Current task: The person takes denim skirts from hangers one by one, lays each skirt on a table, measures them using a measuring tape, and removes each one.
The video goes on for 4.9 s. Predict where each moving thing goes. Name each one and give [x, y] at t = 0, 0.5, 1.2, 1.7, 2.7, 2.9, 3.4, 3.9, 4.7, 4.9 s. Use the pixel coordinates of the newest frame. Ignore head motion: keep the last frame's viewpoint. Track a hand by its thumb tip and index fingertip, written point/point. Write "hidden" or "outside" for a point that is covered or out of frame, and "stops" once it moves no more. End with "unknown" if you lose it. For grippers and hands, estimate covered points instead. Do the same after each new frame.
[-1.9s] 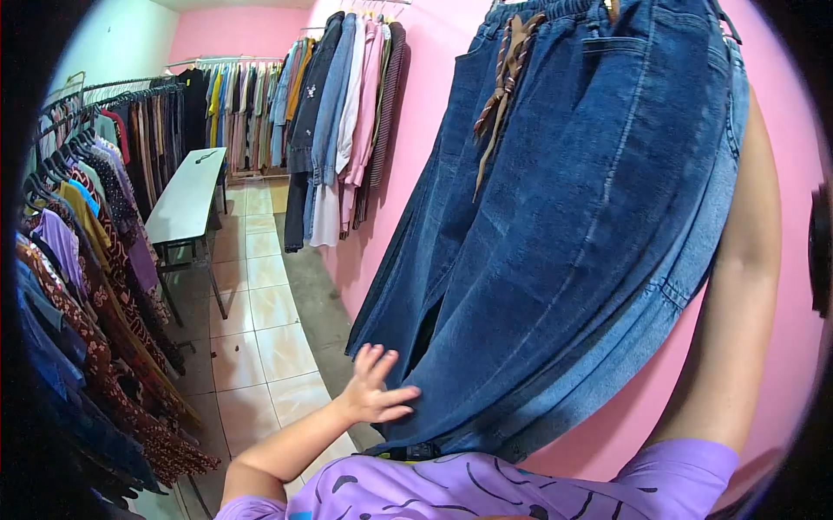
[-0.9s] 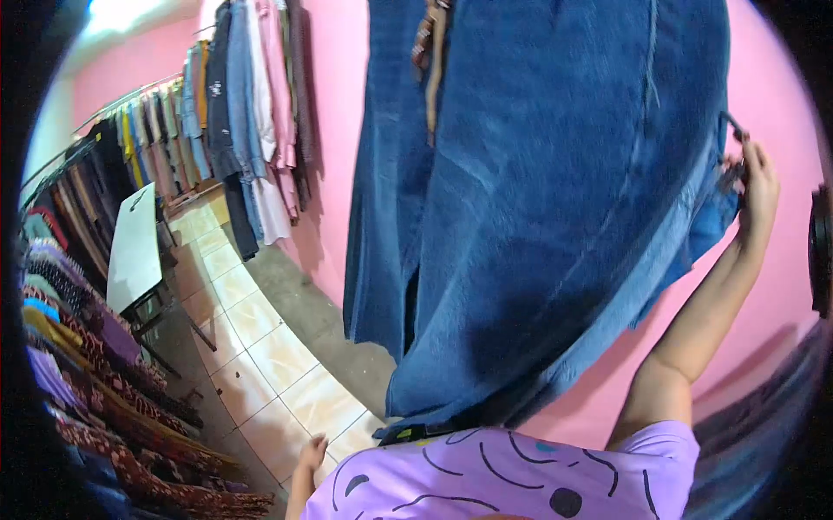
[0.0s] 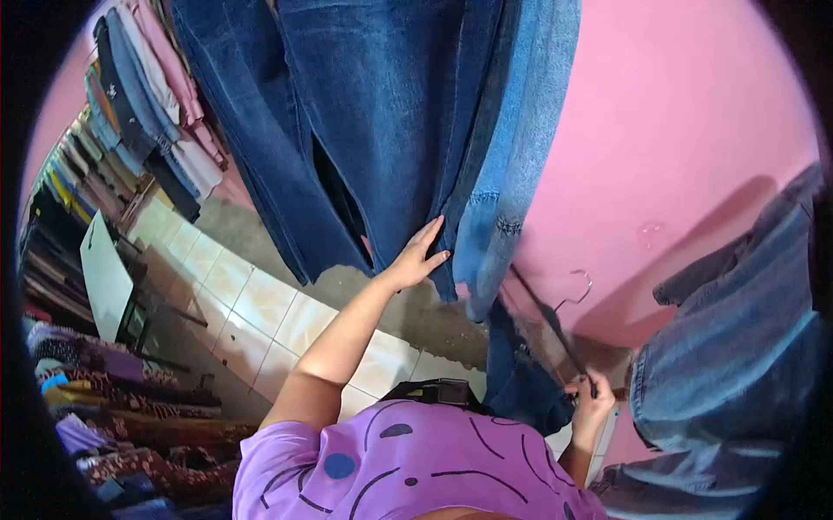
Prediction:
blue denim skirt on a black clip hanger: [521, 380] [400, 371] [210, 284] [161, 232] [135, 197] [127, 196] [101, 215] [92, 250] [108, 264] [109, 265]
left hand: [447, 253]/[439, 216] [321, 315]/[330, 311] [194, 351]/[204, 352] [203, 376]/[207, 382] [125, 226]/[124, 227] [117, 224]/[116, 226] [98, 235]/[97, 239] [86, 264]/[82, 269] [107, 258]/[102, 266] [107, 257]/[102, 266]
right hand: [583, 379]/[584, 373] [458, 376]/[457, 365] [213, 236]/[214, 233] [162, 186]/[164, 186] [127, 155]/[127, 156] [119, 157]/[118, 158] [89, 182]/[89, 183] [66, 249]/[62, 248] [96, 258]/[92, 261] [98, 258]/[94, 260]

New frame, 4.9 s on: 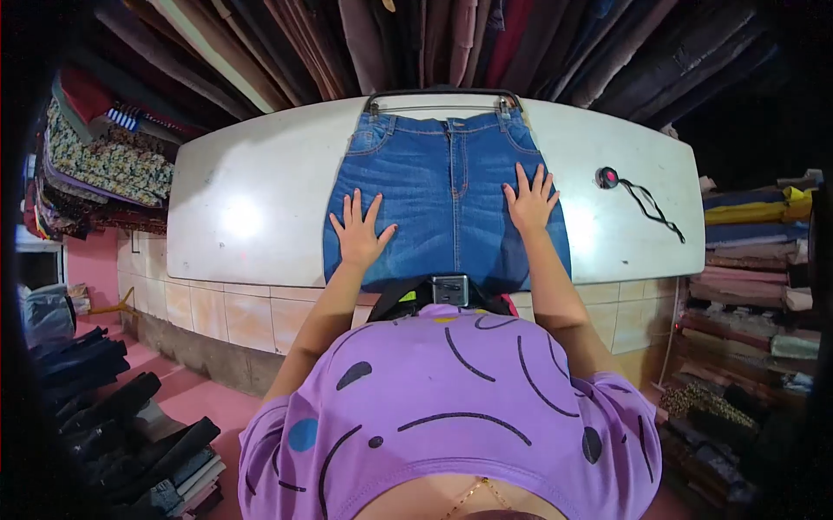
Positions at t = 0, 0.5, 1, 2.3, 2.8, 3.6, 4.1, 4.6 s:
black tape measure with strap: [607, 177] [608, 176] [604, 151] [388, 138] [387, 138] [427, 133] [461, 136] [499, 135]
left hand: [393, 229]/[378, 198] [381, 158]/[368, 133] [366, 153]/[362, 137] [355, 148]/[350, 140] [360, 158]/[349, 143] stops
right hand: [506, 186]/[521, 165] [618, 174]/[624, 178] [601, 155]/[617, 153] [391, 150]/[395, 136] [389, 149]/[393, 135] [429, 145]/[432, 132] [462, 146]/[465, 134] [499, 146]/[500, 134]

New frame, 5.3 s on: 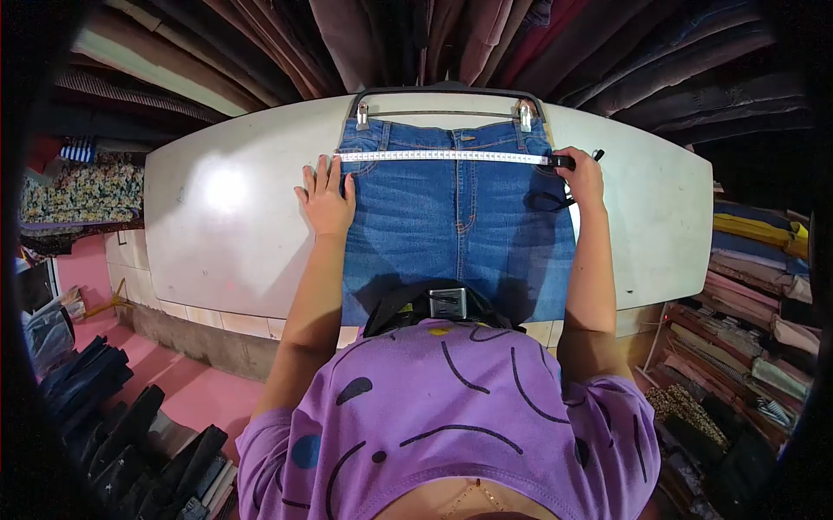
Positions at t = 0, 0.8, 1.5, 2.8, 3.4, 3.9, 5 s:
blue denim skirt on a black clip hanger: [453, 221] [453, 221] [453, 221] [453, 221] [459, 249] [509, 248] [450, 184]
black tape measure with strap: [562, 161] [571, 160] [573, 161] [609, 190] [574, 332] [645, 310] [741, 408]
right hand: [559, 171]/[560, 154] [567, 171]/[567, 155] [568, 172]/[567, 155] [603, 196]/[610, 183] [577, 315]/[584, 299] [666, 298]/[659, 294] [753, 409]/[753, 405]

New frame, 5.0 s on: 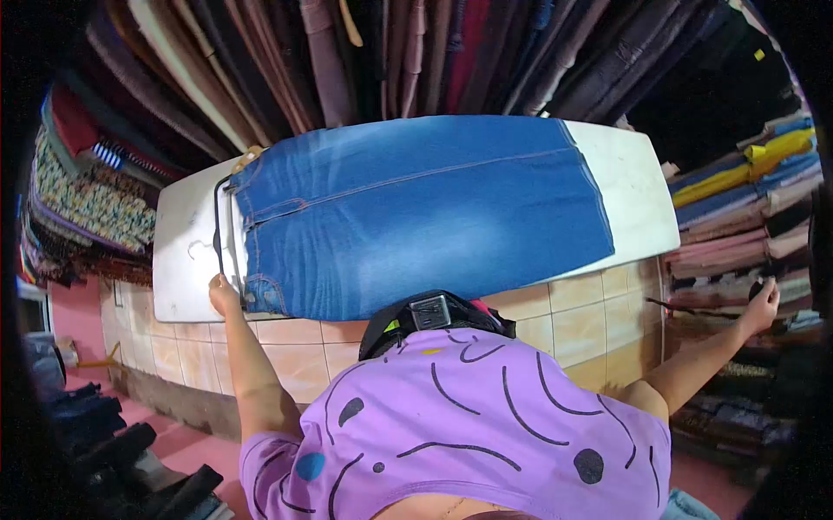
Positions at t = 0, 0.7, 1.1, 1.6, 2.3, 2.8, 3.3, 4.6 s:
blue denim skirt on a black clip hanger: [423, 211] [429, 218] [421, 231] [417, 221] stops
black tape measure with strap: [759, 290] [605, 269] [598, 319] [543, 282] [303, 259] [298, 248] [298, 247] [354, 238]
left hand: [222, 273]/[219, 277] [278, 270]/[256, 259] [266, 283]/[244, 269] [271, 273]/[255, 259] [282, 258]/[285, 259] [242, 252]/[239, 250] [264, 266]/[246, 250] [269, 271]/[249, 251]
right hand: [770, 277]/[769, 281] [606, 252]/[613, 255] [597, 302]/[599, 305] [544, 274]/[542, 265] [303, 266]/[301, 252] [300, 254]/[299, 241] [299, 254]/[298, 241] [355, 245]/[353, 232]

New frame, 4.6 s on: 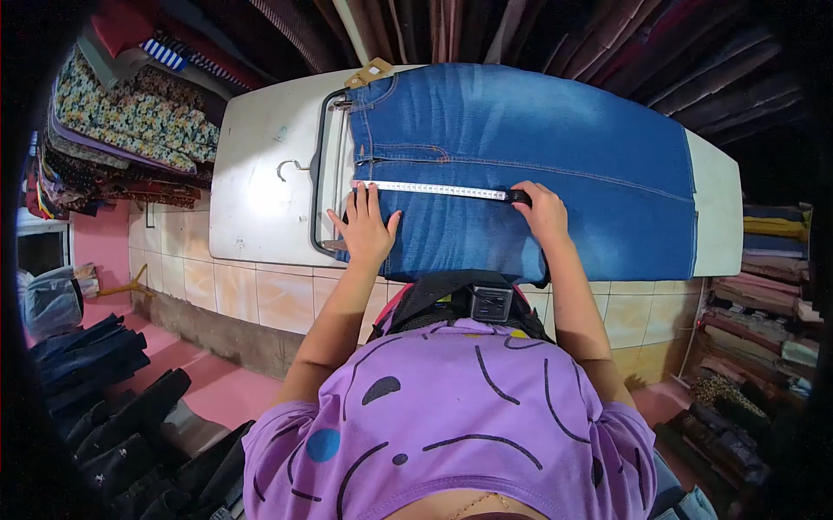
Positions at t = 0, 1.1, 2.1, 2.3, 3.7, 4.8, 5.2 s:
black tape measure with strap: [518, 196] [622, 213] [685, 227] [689, 227] [704, 230] stops
right hand: [517, 204]/[519, 190] [620, 220]/[621, 208] [682, 234]/[684, 222] [685, 234]/[687, 223] [701, 238]/[701, 226] stops

